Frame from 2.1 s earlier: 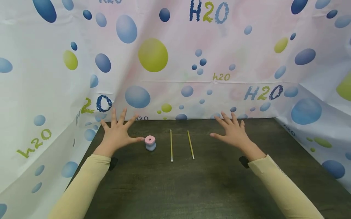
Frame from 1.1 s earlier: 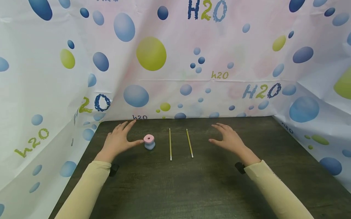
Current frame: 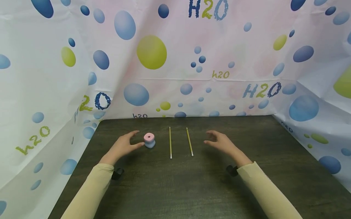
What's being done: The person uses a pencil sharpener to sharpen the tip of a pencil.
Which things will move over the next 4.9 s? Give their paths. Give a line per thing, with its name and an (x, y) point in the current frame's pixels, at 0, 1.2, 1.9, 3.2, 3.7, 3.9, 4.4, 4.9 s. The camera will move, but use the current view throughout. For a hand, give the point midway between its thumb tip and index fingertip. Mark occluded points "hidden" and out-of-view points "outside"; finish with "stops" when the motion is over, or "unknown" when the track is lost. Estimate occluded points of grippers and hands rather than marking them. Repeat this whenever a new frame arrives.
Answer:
left hand: (140, 138) (147, 141) stops
right hand: (205, 137) (198, 136) (194, 136) (188, 140) (188, 142) (189, 142) (190, 139) (190, 139)

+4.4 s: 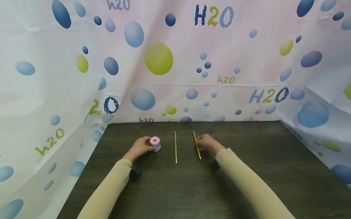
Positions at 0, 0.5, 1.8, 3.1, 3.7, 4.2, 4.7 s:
pink and light blue pencil sharpener: (156, 144) (156, 144) (156, 139) (157, 143) (158, 146) (161, 146) (164, 147)
yellow pencil with white eraser: (197, 145) (197, 144) (196, 139) (202, 144) (205, 148) stops
left hand: (154, 145) (153, 144) (154, 140) (155, 145) (157, 146) (160, 146) (164, 146)
right hand: (195, 143) (196, 143) (195, 137) (200, 142) (203, 147) stops

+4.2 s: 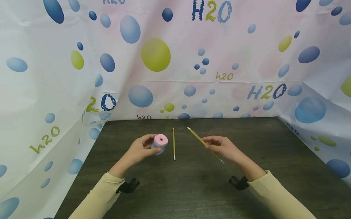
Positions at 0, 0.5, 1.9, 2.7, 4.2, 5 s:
pink and light blue pencil sharpener: (160, 144) (163, 144) (170, 148) (171, 152) (174, 150) (176, 151)
yellow pencil with white eraser: (205, 145) (203, 145) (199, 152) (192, 151) (192, 150) (197, 153)
left hand: (159, 143) (162, 143) (172, 148) (174, 153) (171, 150) (173, 152)
right hand: (203, 144) (201, 145) (198, 153) (197, 153) (197, 151) (194, 153)

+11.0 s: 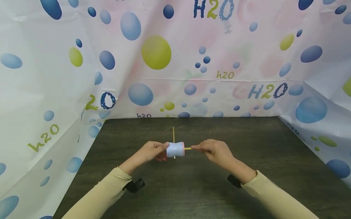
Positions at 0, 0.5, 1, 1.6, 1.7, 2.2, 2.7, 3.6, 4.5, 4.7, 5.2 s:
pink and light blue pencil sharpener: (175, 149) (174, 149) (175, 147) (176, 146) (176, 147) (176, 146) (175, 141) (176, 143) (172, 139) (173, 140) (175, 143)
yellow pencil with white eraser: (191, 148) (190, 149) (192, 148) (194, 146) (194, 147) (190, 147) (191, 143) (189, 143) (187, 141) (187, 140) (188, 143)
left hand: (170, 147) (169, 149) (169, 149) (170, 144) (171, 147) (170, 147) (171, 143) (170, 144) (169, 135) (167, 137) (171, 143)
right hand: (196, 149) (195, 150) (194, 150) (196, 148) (196, 148) (196, 147) (194, 144) stops

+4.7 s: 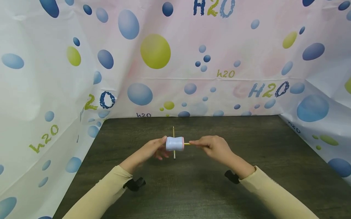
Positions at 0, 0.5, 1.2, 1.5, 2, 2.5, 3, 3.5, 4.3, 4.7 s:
pink and light blue pencil sharpener: (175, 144) (177, 147) (178, 146) (179, 143) (178, 148) (180, 150) (179, 147) (178, 150) (180, 148) (179, 145)
yellow pencil with white eraser: (190, 144) (191, 146) (193, 147) (194, 144) (192, 147) (197, 150) (194, 147) (193, 150) (197, 148) (194, 145)
left hand: (169, 141) (174, 148) (174, 146) (169, 141) (174, 149) (174, 150) (174, 144) (175, 152) (175, 149) (172, 144)

